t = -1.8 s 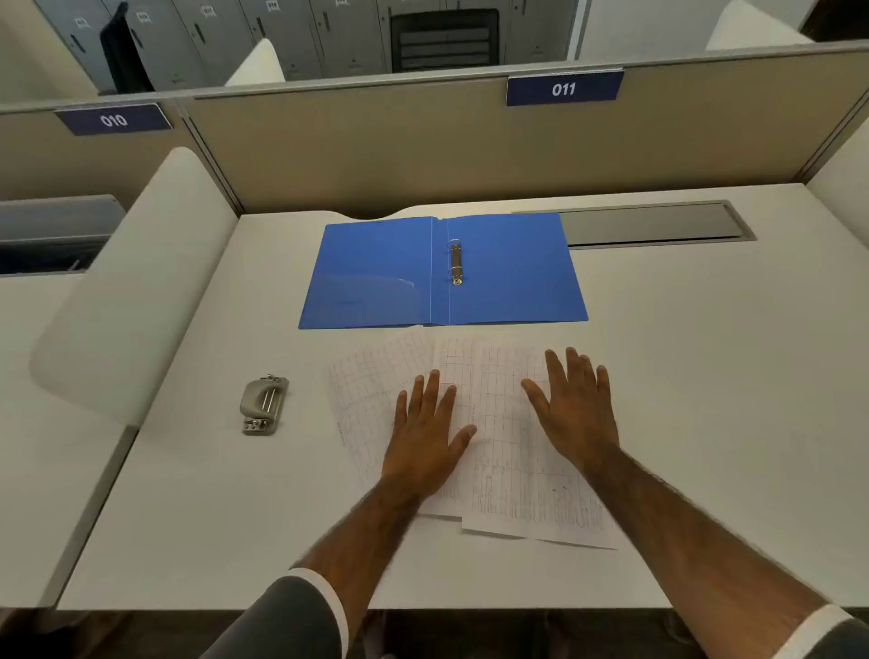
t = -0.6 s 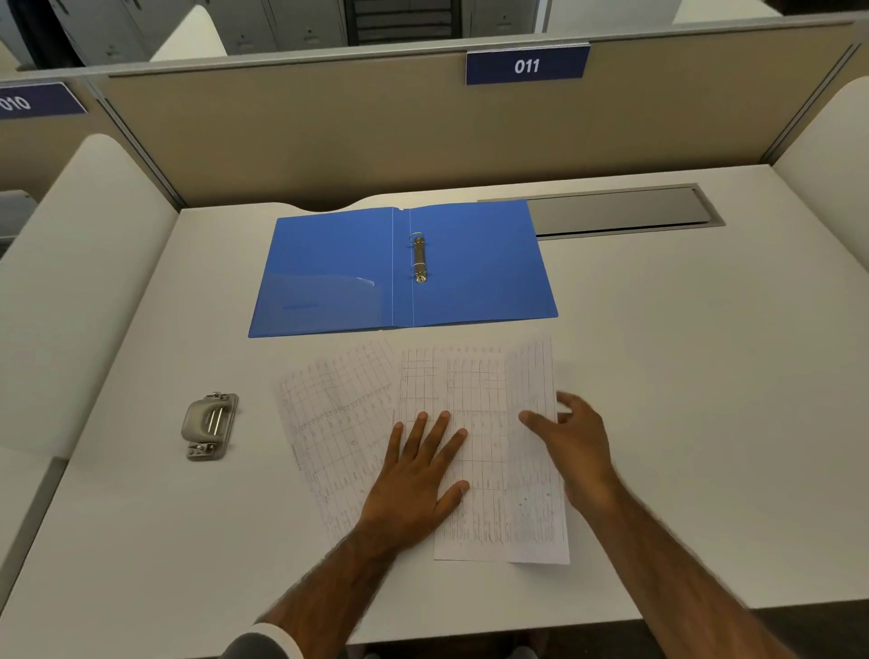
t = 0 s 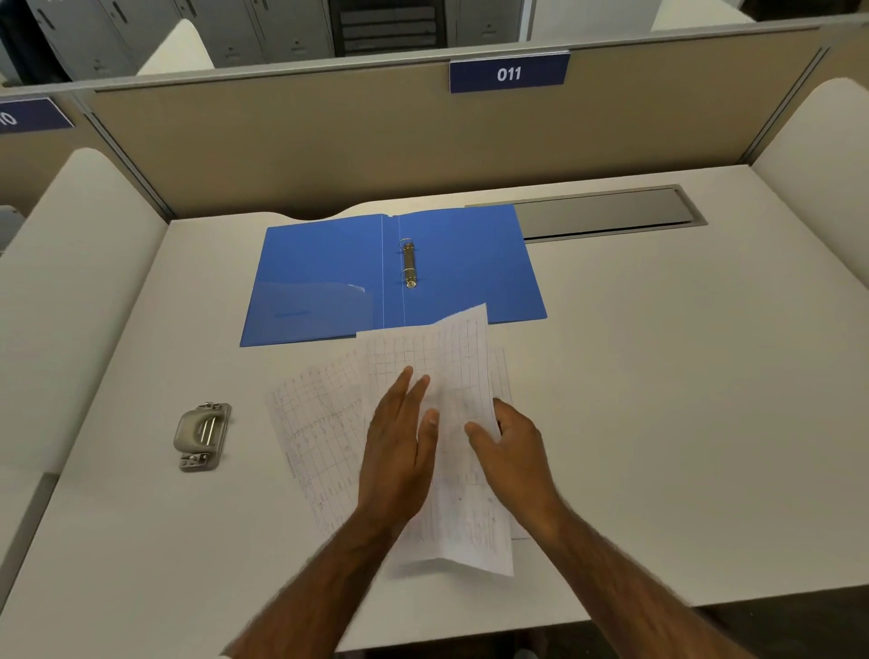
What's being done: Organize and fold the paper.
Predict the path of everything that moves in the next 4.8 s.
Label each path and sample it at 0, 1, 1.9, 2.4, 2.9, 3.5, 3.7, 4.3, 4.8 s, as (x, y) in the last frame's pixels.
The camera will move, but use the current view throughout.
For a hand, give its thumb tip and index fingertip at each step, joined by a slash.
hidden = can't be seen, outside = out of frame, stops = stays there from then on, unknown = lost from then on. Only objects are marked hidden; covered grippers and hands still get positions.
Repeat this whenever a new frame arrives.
stack of printed paper sheets: (441, 438) (460, 444) (470, 357) (470, 356) (404, 373) (353, 447) (356, 447) (344, 447) (360, 451)
left hand: (437, 414)/(420, 375) (458, 455)/(438, 407) (426, 367)/(413, 352) (425, 371)/(424, 370) (354, 374)/(346, 367) (311, 446)/(258, 413) (322, 445)/(314, 408) (329, 447)/(326, 410) (338, 443)/(323, 407)
right hand: (467, 417)/(469, 396) (488, 374)/(522, 363) (499, 371)/(503, 355) (510, 378)/(506, 376) (452, 355)/(452, 351) (390, 401)/(406, 408) (377, 420)/(399, 403) (341, 390)/(367, 400) (373, 406)/(374, 407)

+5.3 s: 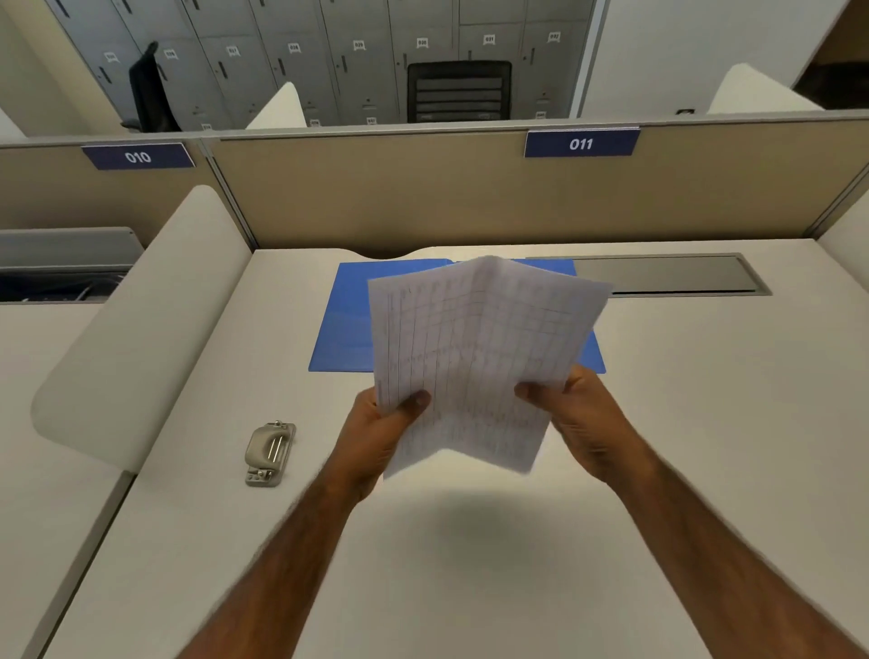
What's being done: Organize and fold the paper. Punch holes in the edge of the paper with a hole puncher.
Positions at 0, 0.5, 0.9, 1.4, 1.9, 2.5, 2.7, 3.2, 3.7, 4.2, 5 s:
stack of printed paper sheets: (472, 364) (504, 384) (508, 399) (506, 406) (512, 377) (511, 405) (503, 419) (500, 492) (507, 487) (509, 485) (516, 478)
metal hole puncher: (269, 452) (269, 452) (269, 452) (269, 452) (269, 452) (269, 452) (269, 452) (269, 452) (272, 448) (315, 442) (426, 460)
left hand: (431, 394)/(431, 381) (461, 384)/(469, 373) (467, 398)/(468, 386) (474, 406)/(471, 398) (463, 390)/(465, 381) (465, 409)/(470, 411) (452, 401)/(456, 398) (448, 457)/(424, 431) (253, 440)/(233, 453) (329, 419)/(311, 427) (423, 441)/(414, 448)
right hand: (515, 386)/(511, 364) (544, 400)/(539, 392) (545, 421)/(541, 414) (536, 426)/(543, 427) (551, 411)/(548, 402) (546, 422)/(546, 417) (552, 414)/(548, 403) (542, 476)/(534, 466) (545, 476)/(540, 467) (550, 475)/(543, 464) (559, 470)/(552, 460)

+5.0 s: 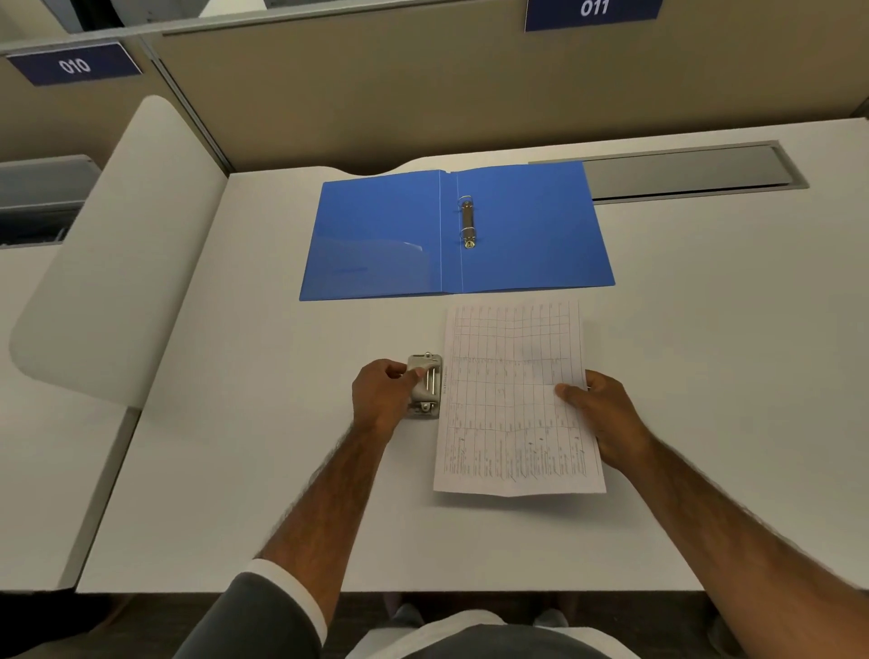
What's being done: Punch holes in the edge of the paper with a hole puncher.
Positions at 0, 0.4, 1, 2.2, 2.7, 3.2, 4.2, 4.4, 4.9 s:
stack of printed paper sheets: (516, 397) (514, 400) (510, 394) (502, 395) stops
metal hole puncher: (424, 385) (426, 385) (426, 388) (429, 386) (430, 386) (432, 384) (431, 392) (432, 392) (434, 399)
left hand: (419, 366)/(411, 373) (421, 370)/(417, 382) (418, 363)/(411, 372) (413, 364)/(410, 365) (413, 353)/(411, 353) (413, 352)/(399, 341) (424, 333)/(387, 324) stops
right hand: (560, 386)/(553, 377) (556, 389)/(550, 380) (551, 376)/(544, 370) (542, 377)/(535, 370) stops

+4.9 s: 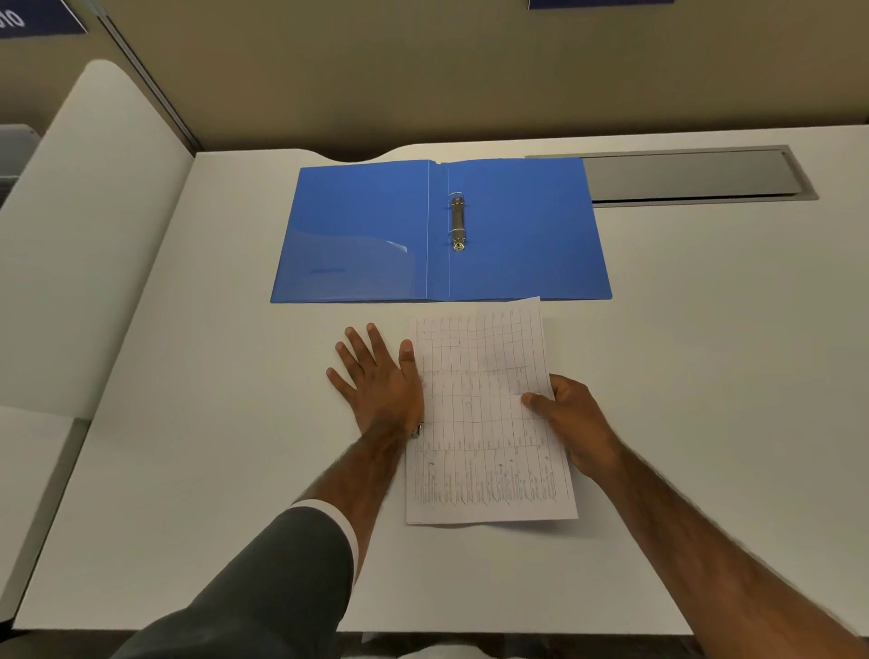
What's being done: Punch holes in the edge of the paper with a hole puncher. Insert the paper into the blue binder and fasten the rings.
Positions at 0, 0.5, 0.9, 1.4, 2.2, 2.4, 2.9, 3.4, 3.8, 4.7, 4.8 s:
stack of printed paper sheets: (486, 412) (483, 410) (484, 414) (489, 415) (500, 428) (509, 432) (534, 424) (541, 418) (569, 402) (573, 275) (579, 282)
metal hole puncher: (413, 419) (411, 401) (397, 404) (255, 397) (211, 402) stops
blue ring binder: (440, 230) (440, 230) (440, 230) (440, 230) (440, 230) (440, 230) (440, 230) (436, 231) (435, 231) (448, 253) (461, 274)
left hand: (406, 349)/(366, 330) (397, 349)/(379, 350) (390, 380)/(377, 405) (242, 377)/(233, 406) (318, 389)/(313, 369) (398, 368)/(395, 339) (429, 330)/(423, 312) (423, 306)/(435, 259) (420, 307)/(438, 271) (467, 249)/(470, 260) (478, 267)/(481, 279)
right hand: (526, 395)/(519, 386) (523, 393)/(518, 386) (526, 398)/(520, 389) (527, 399)/(519, 390) (535, 416)/(530, 405) (547, 418)/(542, 408) (577, 395)/(574, 392) (598, 403)/(587, 396) (627, 387)/(618, 381) (624, 254)/(618, 253) (629, 263)/(622, 262)

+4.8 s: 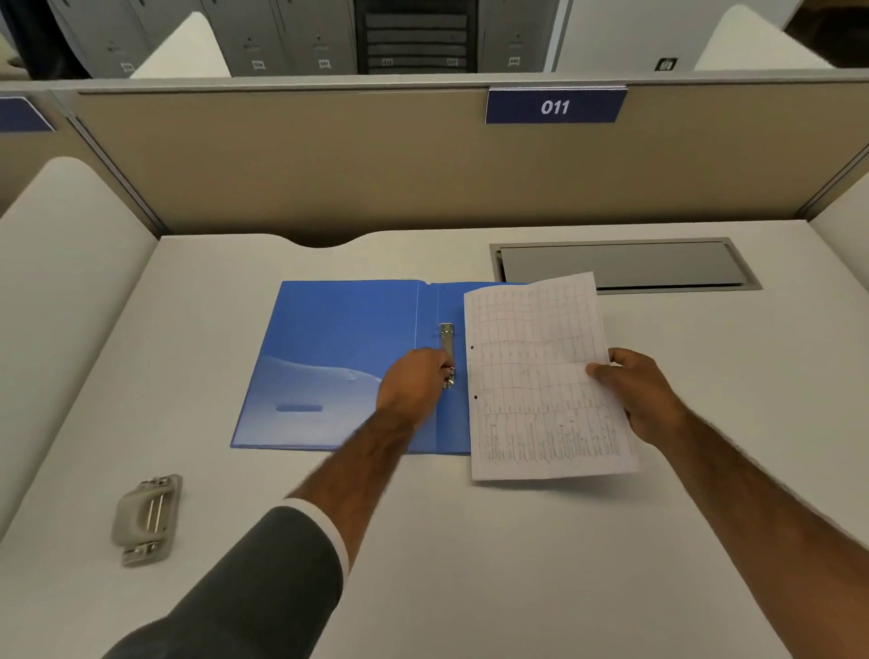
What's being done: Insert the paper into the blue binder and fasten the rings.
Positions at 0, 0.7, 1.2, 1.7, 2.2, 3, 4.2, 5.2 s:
stack of printed paper sheets: (543, 380) (544, 442) (541, 445) (538, 446) (536, 444) (541, 449) (531, 445) (542, 437)
blue ring binder: (426, 364) (424, 449) (423, 451) (423, 453) stops
left hand: (441, 367)/(445, 377) (451, 463)/(448, 454) (441, 469)/(442, 454) (436, 469)/(435, 458) (436, 466)/(436, 460) (433, 462)/(440, 462) (531, 529)/(536, 490) (535, 517)/(531, 486)
right hand: (590, 365)/(583, 363) (592, 426)/(584, 420) (589, 429)/(584, 425) (584, 424)/(582, 420) (580, 419)/(581, 421) (455, 473)/(448, 446) (587, 479)/(612, 472) (588, 424)/(572, 415)

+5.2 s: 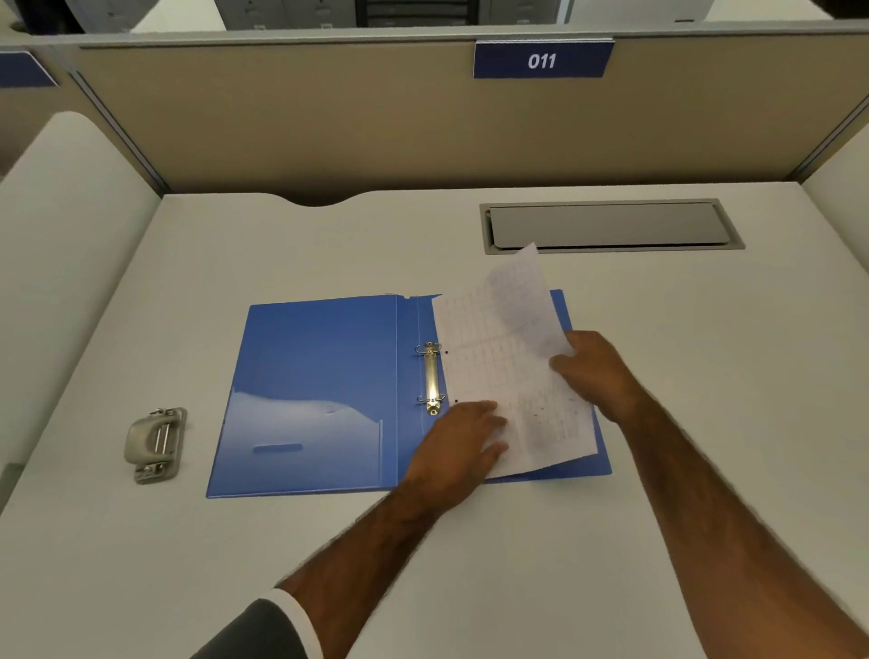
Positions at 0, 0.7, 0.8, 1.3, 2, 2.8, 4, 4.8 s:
left hand: (503, 439)/(503, 414) (426, 380)/(427, 387) (428, 383)/(428, 385) (431, 385)/(430, 385) (433, 395)/(433, 394) (426, 348)/(426, 342) (429, 348)/(430, 332) (428, 402)/(424, 390)
right hand: (557, 357)/(543, 351) (533, 341)/(530, 336) (533, 341)/(531, 335) (537, 341)/(537, 337) (539, 343)/(539, 339) (536, 347)/(535, 343) (541, 351)/(539, 344) (546, 366)/(553, 368)

